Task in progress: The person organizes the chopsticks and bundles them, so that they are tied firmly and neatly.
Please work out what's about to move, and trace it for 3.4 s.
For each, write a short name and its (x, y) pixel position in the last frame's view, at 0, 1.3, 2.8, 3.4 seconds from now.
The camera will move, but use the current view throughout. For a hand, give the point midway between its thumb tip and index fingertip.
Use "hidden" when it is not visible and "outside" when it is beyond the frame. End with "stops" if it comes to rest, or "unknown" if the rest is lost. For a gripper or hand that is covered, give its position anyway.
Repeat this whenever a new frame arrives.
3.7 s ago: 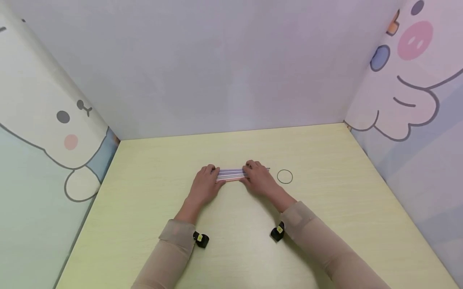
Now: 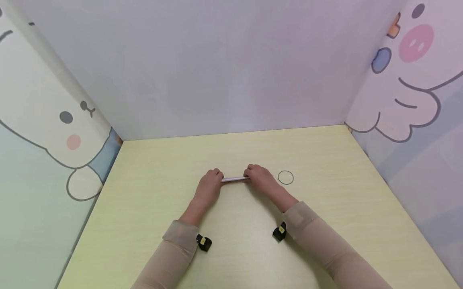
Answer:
bunch of pastel chopsticks: (235, 179) (235, 181) (230, 174) (226, 171)
left hand: (222, 182) (221, 181) (214, 173) (210, 168)
right hand: (244, 181) (248, 179) (244, 179) (251, 159)

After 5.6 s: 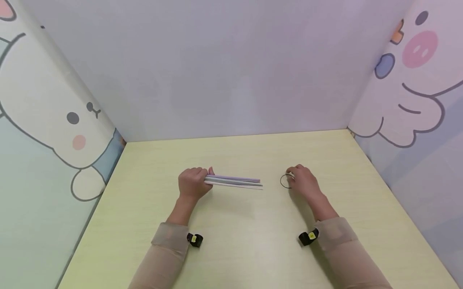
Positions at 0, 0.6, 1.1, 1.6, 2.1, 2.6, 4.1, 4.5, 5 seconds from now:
thin blue elastic band: (287, 181) (285, 183) (271, 169) (259, 174) (254, 178) (248, 180) (253, 178) (257, 179) (261, 178)
right hand: (290, 176) (290, 177) (276, 166) (266, 177) (257, 190) (238, 199) (257, 180) (263, 177) (257, 180)

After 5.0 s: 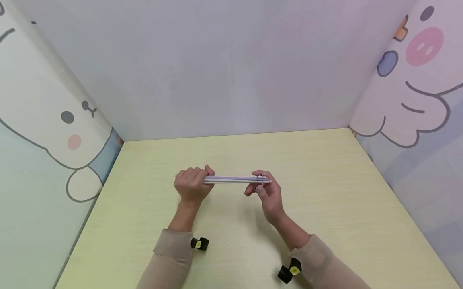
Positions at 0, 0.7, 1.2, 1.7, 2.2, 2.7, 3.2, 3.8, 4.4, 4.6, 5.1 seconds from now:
thin blue elastic band: (260, 180) (255, 181) (252, 179) (250, 179) (255, 180) stops
right hand: (256, 182) (257, 183) (254, 188) (241, 200) (262, 188) (250, 180) (261, 181) (256, 181) stops

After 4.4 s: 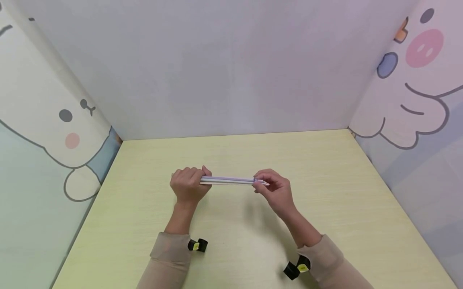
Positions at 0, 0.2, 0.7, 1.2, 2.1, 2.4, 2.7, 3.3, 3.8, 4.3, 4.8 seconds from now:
bunch of pastel chopsticks: (220, 181) (221, 180) (221, 179) (225, 181) (230, 181) (229, 181) (229, 181) (231, 182) (230, 181) (233, 184) (235, 184)
left hand: (199, 176) (199, 176) (200, 175) (205, 175) (210, 176) (210, 175) (209, 174) (212, 176) (211, 175) (213, 179) (216, 179)

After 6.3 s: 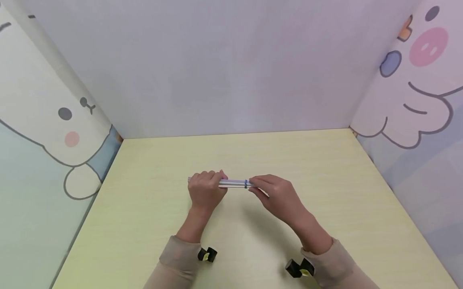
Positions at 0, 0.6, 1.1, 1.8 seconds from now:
bunch of pastel chopsticks: (237, 184) (241, 185) (246, 187) (239, 187)
left hand: (218, 178) (222, 179) (227, 181) (221, 181)
right hand: (249, 189) (245, 188) (240, 190) (237, 189)

